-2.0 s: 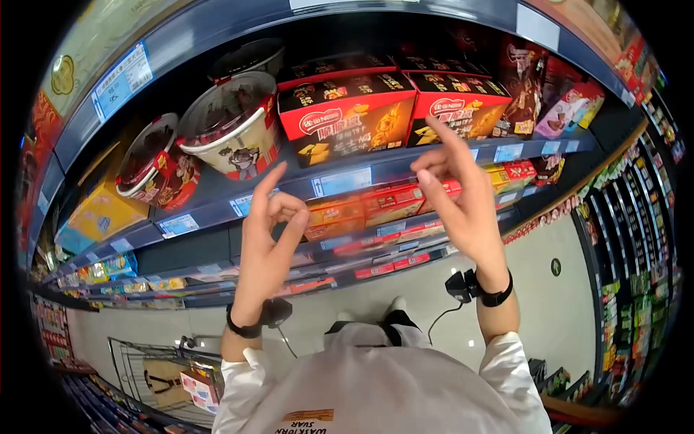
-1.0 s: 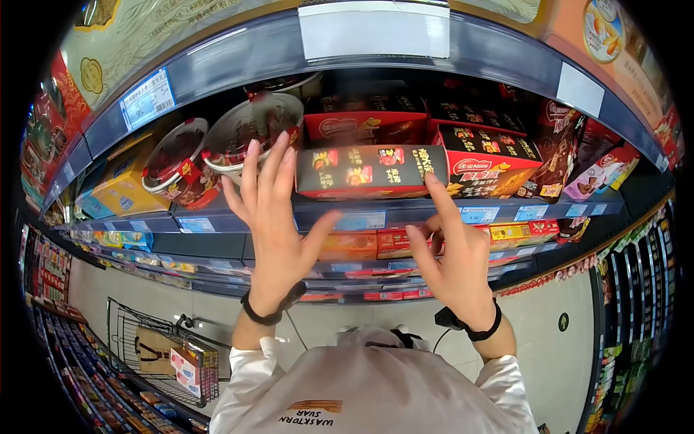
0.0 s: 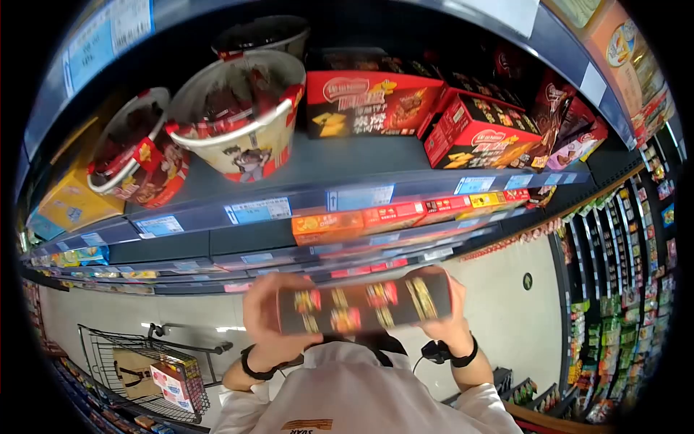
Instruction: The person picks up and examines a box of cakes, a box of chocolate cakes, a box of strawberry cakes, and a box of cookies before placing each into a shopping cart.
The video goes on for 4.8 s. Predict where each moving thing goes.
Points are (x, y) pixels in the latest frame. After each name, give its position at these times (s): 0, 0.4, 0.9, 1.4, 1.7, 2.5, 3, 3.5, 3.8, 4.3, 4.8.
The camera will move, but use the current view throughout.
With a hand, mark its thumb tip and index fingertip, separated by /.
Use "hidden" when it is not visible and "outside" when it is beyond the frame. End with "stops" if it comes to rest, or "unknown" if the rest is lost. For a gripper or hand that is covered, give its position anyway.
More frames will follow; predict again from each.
red and black Nestle cookie box: (364, 303) (375, 329) (329, 412) outside outside (130, 411) (157, 406) (158, 400) (157, 400) (143, 377) (147, 372)
left hand: (326, 330)/(282, 277) (331, 348)/(299, 306) (312, 433)/(273, 417) outside outside (146, 428)/(144, 425) (170, 416)/(178, 417) (172, 407)/(179, 408) (168, 404)/(174, 406) (149, 384)/(150, 382) (151, 369)/(154, 369)
right hand: (398, 313)/(415, 275) (414, 323)/(407, 307) (372, 382)/(357, 388) outside outside (138, 397)/(145, 394) (159, 389)/(170, 388) (156, 388)/(161, 385) (159, 388)/(158, 381) (158, 375)/(163, 371) (167, 381)/(172, 380)

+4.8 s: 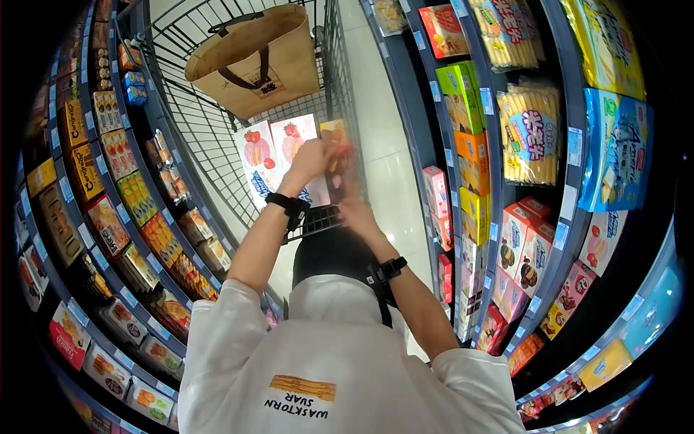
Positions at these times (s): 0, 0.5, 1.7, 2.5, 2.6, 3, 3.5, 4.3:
red and black Nestle cookie box: (533, 406) (533, 406) (533, 406) (533, 407) (533, 409) (503, 418) (496, 423) (436, 431)
left hand: (334, 152)/(331, 148) (424, 251)/(421, 243) (516, 410)/(523, 407) (523, 409)/(537, 402) (521, 410)/(535, 405) (493, 419)/(505, 410) (483, 426)/(487, 428) (414, 432)/(411, 431)
right hand: (338, 204)/(340, 204) (445, 286)/(441, 273) (504, 416)/(510, 414) (518, 411)/(526, 410) (516, 413)/(525, 412) (501, 419)/(511, 421) (494, 421)/(507, 414) (448, 426)/(460, 418)

